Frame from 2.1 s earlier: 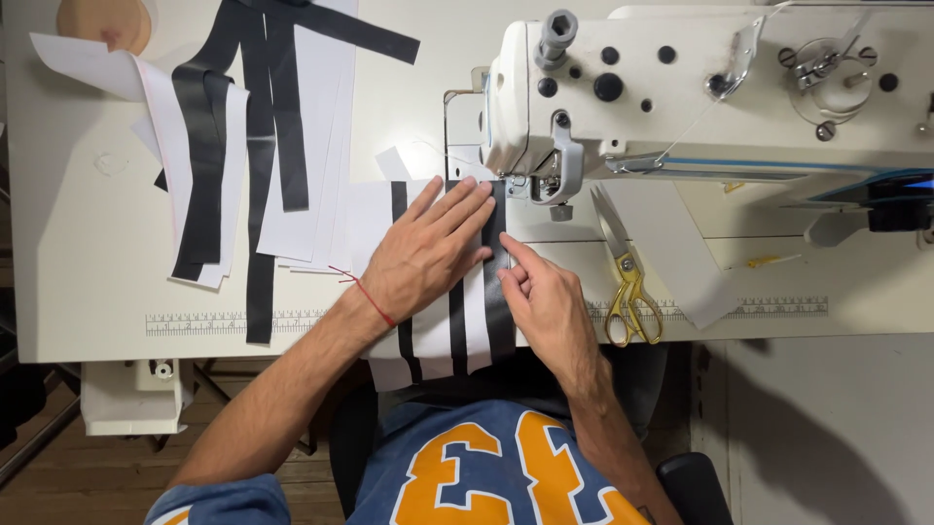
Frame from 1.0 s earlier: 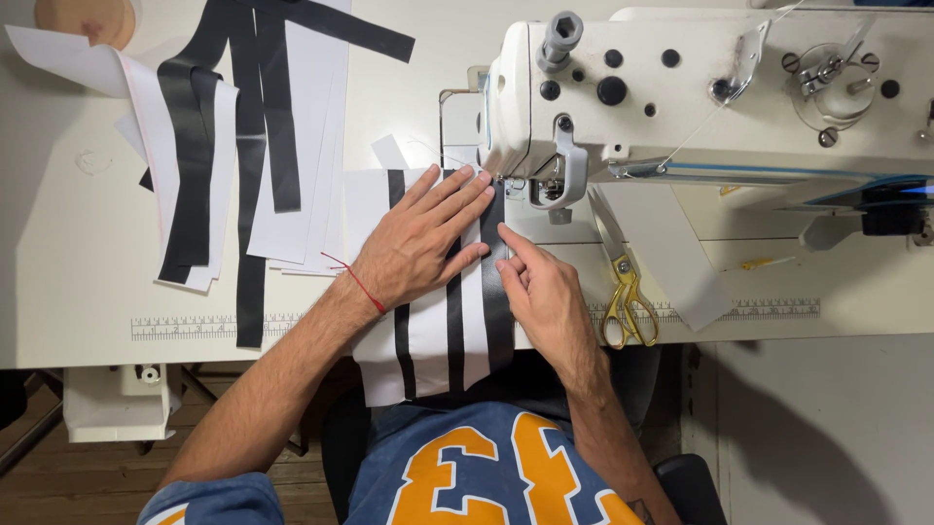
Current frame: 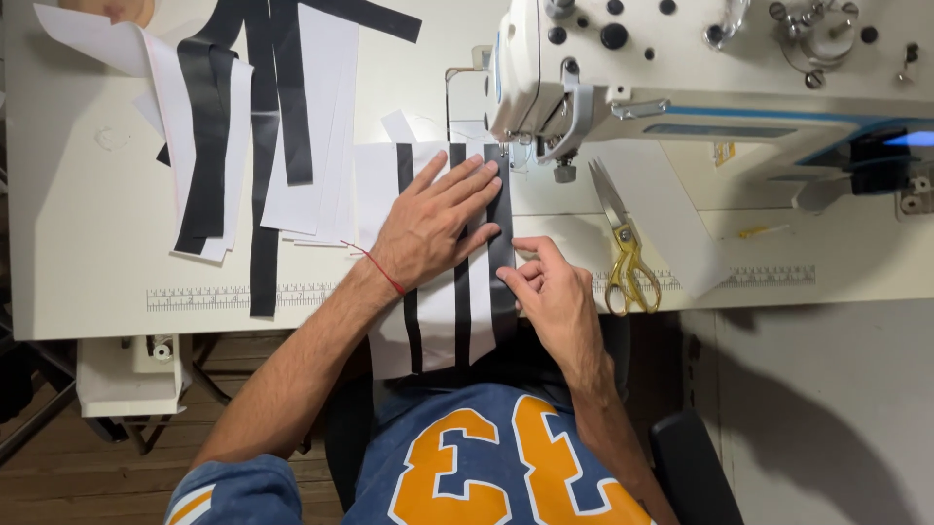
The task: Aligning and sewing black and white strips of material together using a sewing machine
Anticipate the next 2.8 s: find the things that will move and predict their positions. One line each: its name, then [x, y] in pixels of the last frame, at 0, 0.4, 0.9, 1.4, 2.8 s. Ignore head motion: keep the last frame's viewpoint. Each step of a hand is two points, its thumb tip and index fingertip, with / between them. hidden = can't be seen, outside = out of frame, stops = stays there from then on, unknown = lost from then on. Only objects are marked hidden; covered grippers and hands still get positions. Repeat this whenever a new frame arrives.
left hand: [502, 225]/[505, 180] [502, 243]/[507, 181] [500, 257]/[509, 186] stops
right hand: [502, 269]/[514, 246] [496, 276]/[515, 250] [524, 332]/[535, 292] [685, 319]/[700, 300] [505, 283]/[504, 244]

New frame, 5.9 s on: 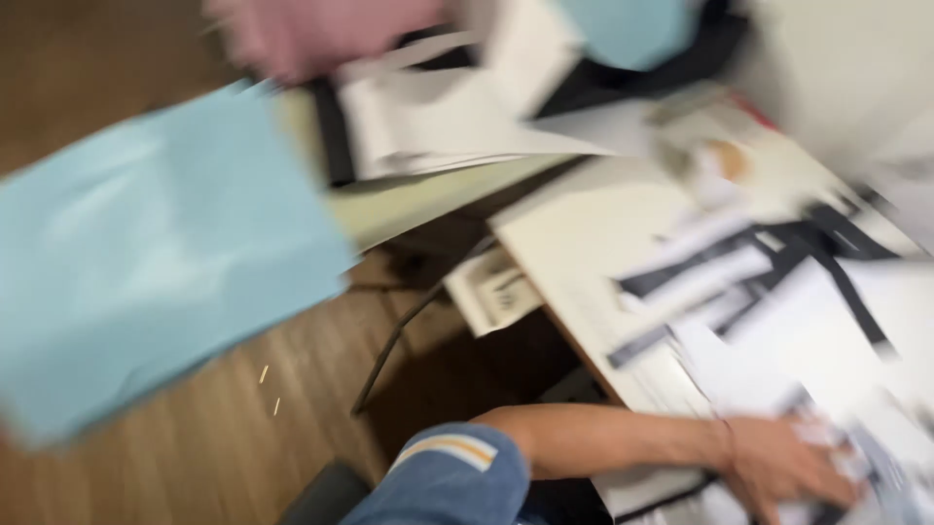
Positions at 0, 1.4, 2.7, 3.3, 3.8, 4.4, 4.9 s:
white fabric panel with black stripes: [803, 474] [736, 479] [742, 474] [725, 469] [725, 472] [733, 464] [738, 462]
left hand: [787, 521]/[841, 501] outside/[863, 509] outside/[855, 509] outside/[865, 509] outside/[866, 511] outside/[887, 507] outside/[857, 500]
right hand: [731, 486]/[755, 504] outside outside outside outside outside outside

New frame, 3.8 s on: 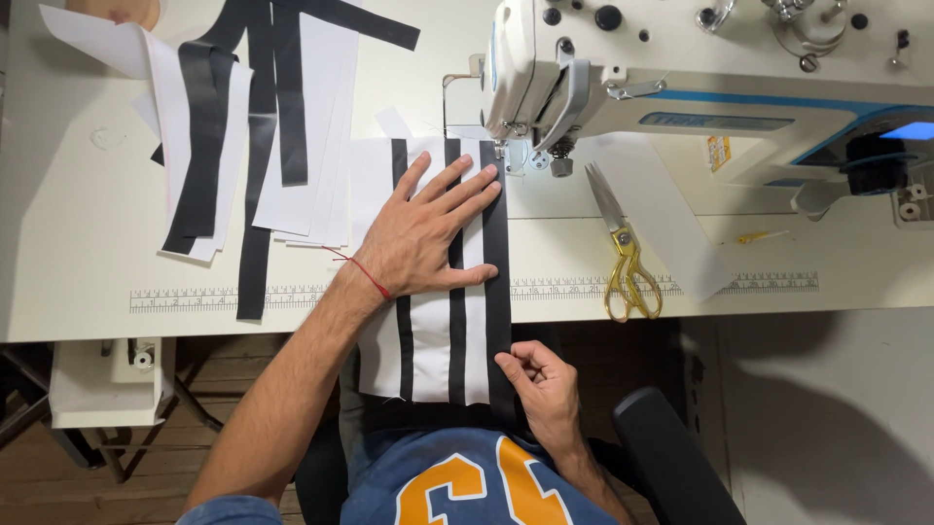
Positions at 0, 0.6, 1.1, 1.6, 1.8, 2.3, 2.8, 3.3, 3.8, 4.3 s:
white fabric panel with black stripes: [432, 271] [430, 259] [431, 253] [430, 238] [429, 226] [433, 221] [430, 212] [431, 192] stops
left hand: [496, 274]/[498, 187] [496, 250]/[503, 168] [493, 237]/[492, 185] [499, 234]/[494, 176] [499, 225]/[494, 166] [502, 235]/[492, 191] [503, 247]/[496, 177] [499, 218]/[493, 159] [485, 59]/[485, 55] [473, 65]/[467, 64]
right hand: [502, 358]/[505, 362] [503, 346]/[507, 346] [498, 346]/[505, 347] [500, 341]/[503, 345] [501, 338]/[503, 343] [498, 339]/[502, 342] [505, 341]/[509, 338] [502, 329]/[509, 306] [502, 328]/[499, 312] [503, 330]/[501, 309]

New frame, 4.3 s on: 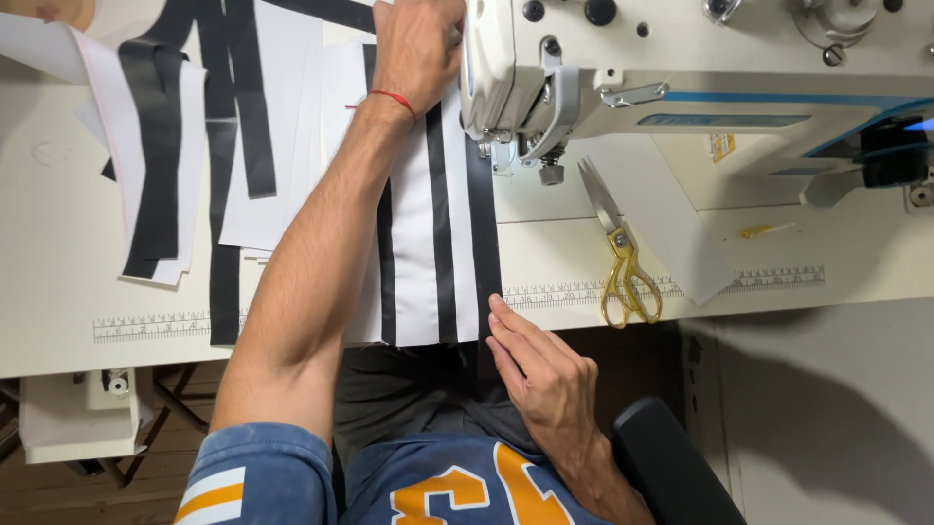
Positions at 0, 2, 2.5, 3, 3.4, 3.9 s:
white fabric panel with black stripes: [416, 194] [421, 128] [426, 109] [426, 88] [425, 81] [425, 70]
right hand: [490, 339]/[487, 318] [485, 284]/[485, 260] [488, 267]/[488, 241] [483, 245]/[486, 219] [483, 239]/[487, 215] [482, 221]/[486, 196]

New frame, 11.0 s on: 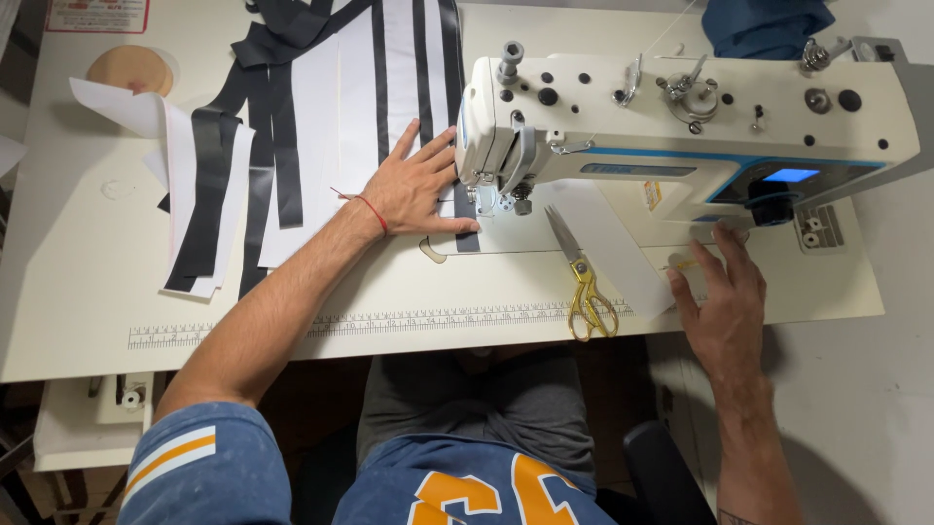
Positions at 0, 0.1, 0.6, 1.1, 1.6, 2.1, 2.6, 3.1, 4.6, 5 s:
white fabric panel with black stripes: [404, 99] [406, 99] [401, 84] [396, 90] [395, 100] [340, 102] [257, 136] [253, 166] [297, 246] [382, 286]
gold-handled scissors: [581, 271] [581, 271] [581, 271] [584, 261] [576, 290] [462, 328] [420, 273] [409, 216] [549, 294] [549, 294]
left hand: [480, 226]/[485, 147] [480, 230]/[487, 151] [473, 216]/[478, 144] [423, 99]/[346, 75] [399, 87]/[364, 81] [306, 89]/[286, 97] [201, 140]/[185, 152] [201, 173]/[185, 181] [342, 246]/[286, 93] [428, 244]/[424, 159]
right hand: [673, 270]/[692, 242] [672, 278]/[695, 245] [681, 304]/[688, 273] [580, 321]/[591, 289] [593, 334]/[601, 290] [487, 359]/[455, 352] [450, 280]/[405, 325] [422, 219]/[395, 249] [326, 197]/[369, 164] [474, 212]/[464, 212]

